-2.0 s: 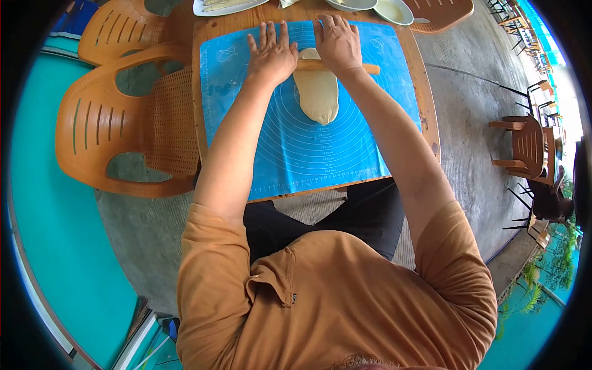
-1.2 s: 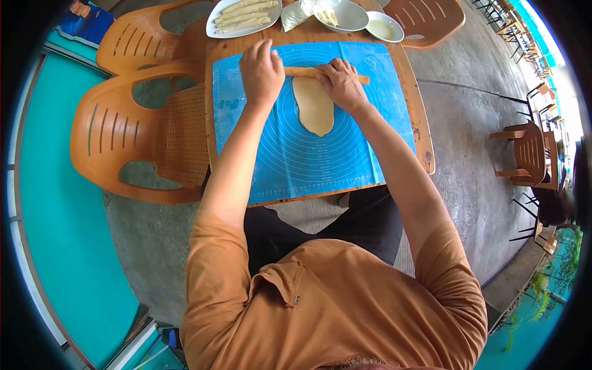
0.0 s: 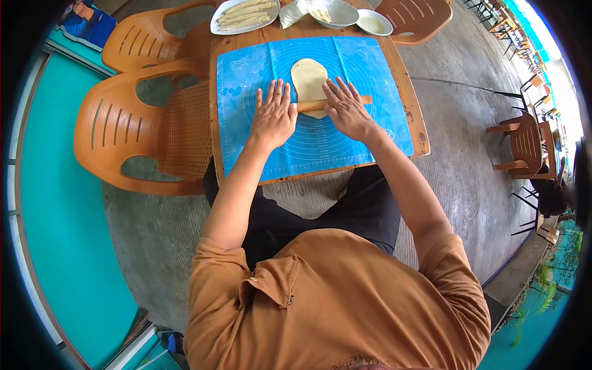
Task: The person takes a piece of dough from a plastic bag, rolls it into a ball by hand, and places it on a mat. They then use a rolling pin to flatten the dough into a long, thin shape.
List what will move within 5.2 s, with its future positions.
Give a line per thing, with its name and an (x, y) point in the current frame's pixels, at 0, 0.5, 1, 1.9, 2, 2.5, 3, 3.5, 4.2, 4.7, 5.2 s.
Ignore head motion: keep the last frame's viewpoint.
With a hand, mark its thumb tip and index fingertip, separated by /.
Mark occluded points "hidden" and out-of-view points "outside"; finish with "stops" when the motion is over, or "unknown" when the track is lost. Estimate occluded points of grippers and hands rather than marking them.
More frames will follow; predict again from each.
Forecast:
wooden rolling pin: (315, 105) (319, 116) (320, 131) (316, 97) (317, 97) (317, 98) (317, 103) (316, 106) (317, 117) (316, 124) (319, 131)
left hand: (293, 100)/(284, 81) (293, 123)/(286, 97) (294, 142)/(292, 119) (288, 97)/(288, 82) (288, 100)/(288, 83) (329, 170)/(325, 148) (331, 164)/(334, 155) (333, 168)/(333, 159) (293, 120)/(286, 99) (291, 141)/(287, 119) (293, 149)/(289, 127)
right hand: (328, 104)/(327, 81) (336, 127)/(330, 98) (343, 140)/(334, 120) (335, 100)/(328, 93) (337, 96)/(329, 88) (331, 105)/(316, 90) (335, 111)/(317, 96) (331, 116)/(315, 101) (334, 130)/(319, 111) (335, 130)/(321, 112) (341, 138)/(327, 123)

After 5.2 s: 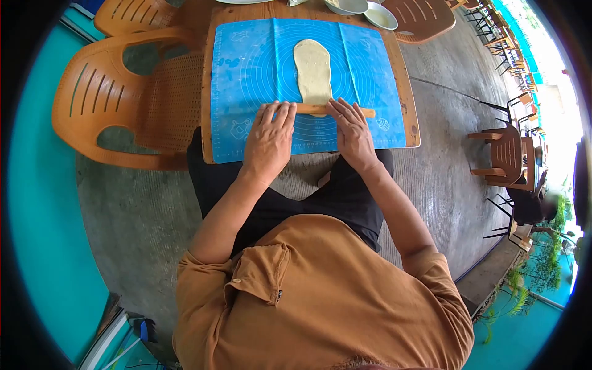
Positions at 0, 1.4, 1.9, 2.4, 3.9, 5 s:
wooden rolling pin: (320, 109) (320, 85) (326, 90) (333, 90) (332, 85) (323, 72)
left hand: (292, 124)/(290, 101) (309, 79)/(309, 60) (325, 75)/(325, 56) (338, 73)/(338, 55) (347, 63)/(343, 43) (310, 47)/(314, 33)
right hand: (340, 119)/(329, 102) (322, 105)/(329, 92) (334, 116)/(340, 94) (344, 115)/(347, 93) (340, 105)/(345, 82) (326, 101)/(333, 78)

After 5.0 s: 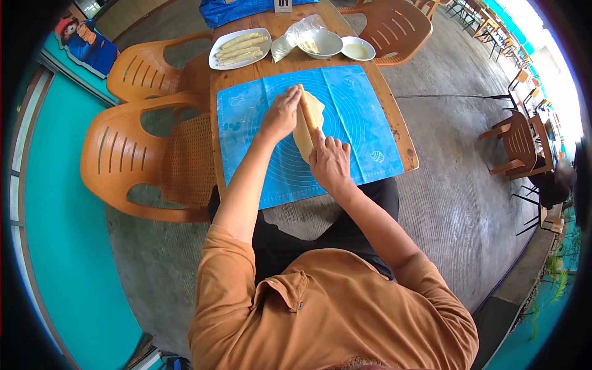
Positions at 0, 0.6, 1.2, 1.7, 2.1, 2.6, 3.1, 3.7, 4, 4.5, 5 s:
wooden rolling pin: (310, 122) (320, 125) (308, 127) (303, 125) (299, 123) (294, 125) (291, 127) (287, 133) (290, 133) (291, 131) (275, 136)
flattened piece of dough: (308, 125) (306, 129) (305, 131) (304, 128) (302, 125) (302, 125) (305, 129) (303, 133) (292, 132) stops
left hand: (295, 101)/(297, 87) (326, 107)/(319, 90) (313, 111)/(310, 94) (299, 115)/(297, 99) (284, 105)/(299, 97) (274, 111)/(294, 101) (272, 111)/(286, 103) (270, 120)/(275, 109) (271, 141)/(273, 131) (280, 159)/(278, 148) (263, 161)/(261, 150)
right hand: (317, 149)/(319, 126) (330, 144)/(327, 125) (304, 154)/(309, 130) (304, 149)/(310, 125) (294, 154)/(301, 126) (283, 157)/(295, 127) (273, 161)/(287, 133) (276, 157)/(279, 134) (286, 141)/(290, 127) (286, 137)/(292, 117) (271, 138)/(275, 116)

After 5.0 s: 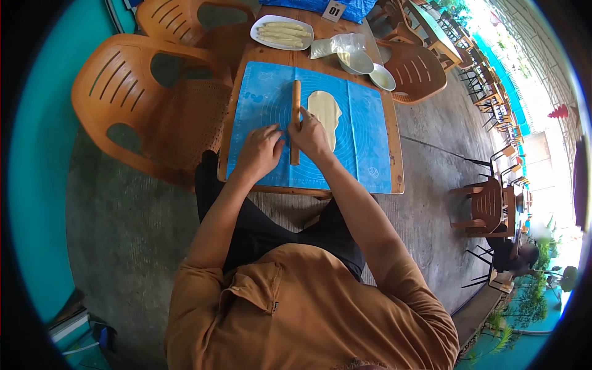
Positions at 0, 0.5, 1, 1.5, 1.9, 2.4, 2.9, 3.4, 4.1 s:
wooden rolling pin: (296, 121) (328, 124) (324, 122) (322, 126) (323, 133) (326, 142) (327, 151) (334, 157) (329, 152)
flattened piece of dough: (324, 121) (324, 121) (328, 125) (328, 123) (331, 125) (335, 131) (338, 134) (345, 130) (331, 119)
left hand: (281, 139)/(281, 128) (295, 118)/(295, 106) (314, 94)/(305, 81) (308, 103)/(303, 88) (306, 116)/(300, 98) (305, 136)/(299, 114) (304, 155)/(297, 132) (305, 174)/(299, 145) (307, 173)/(297, 141)
right hand: (292, 122)/(302, 104) (342, 132)/(336, 118) (342, 110)/(351, 99) unknown

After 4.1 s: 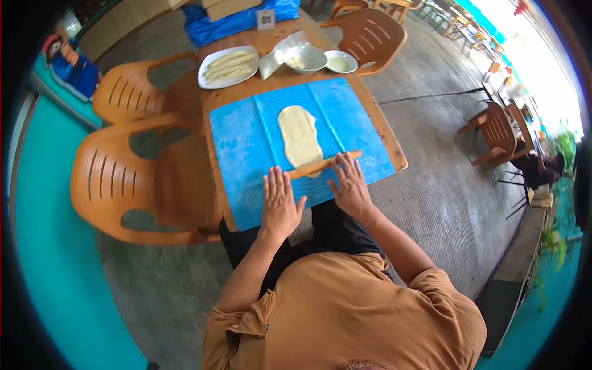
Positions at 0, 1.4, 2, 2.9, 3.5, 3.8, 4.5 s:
wooden rolling pin: (315, 166) (298, 135) (301, 129) (296, 117) (293, 109) (291, 106) (289, 101)
left hand: (303, 195)/(282, 170) (275, 114)/(260, 102) (289, 114)/(275, 99) (281, 106)/(271, 93) (275, 92)/(265, 75) (272, 100)/(266, 86) (270, 100)/(264, 91)
right hand: (331, 181)/(333, 159) (307, 108)/(310, 94) (305, 102)/(311, 90) (302, 114)/(303, 98) (294, 98)/(300, 86) (292, 93)/(299, 81) (305, 100)/(300, 88)

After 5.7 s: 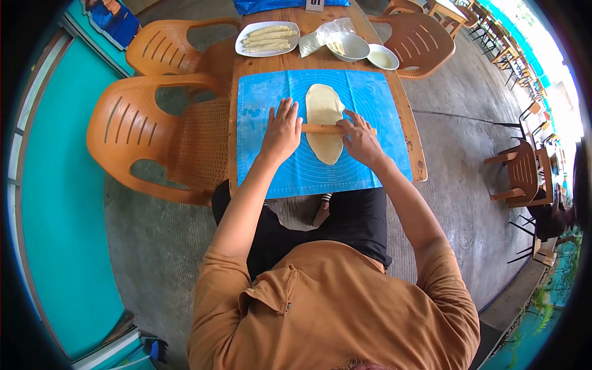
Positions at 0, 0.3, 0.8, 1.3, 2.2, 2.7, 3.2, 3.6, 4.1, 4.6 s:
wooden rolling pin: (322, 129) (321, 128) (324, 133) (324, 146) (327, 165) (328, 170) (319, 144) (319, 145) (330, 133) (338, 125)
left hand: (300, 117)/(294, 100) (302, 106)/(294, 91) (308, 118)/(298, 101) (308, 146)/(299, 123) (306, 174)/(304, 161) (304, 174)/(306, 163) (303, 146)/(299, 129) (313, 137)/(306, 118) (331, 112)/(324, 93) (341, 94)/(332, 74)
right hand: (344, 133)/(339, 120) (339, 103)/(344, 88) (332, 114)/(342, 97) (336, 136)/(343, 118) (347, 171)/(346, 150) (350, 171)/(347, 158) (334, 157)/(336, 148) (333, 159)/(344, 136) (349, 127)/(358, 111) (364, 107)/(374, 96)

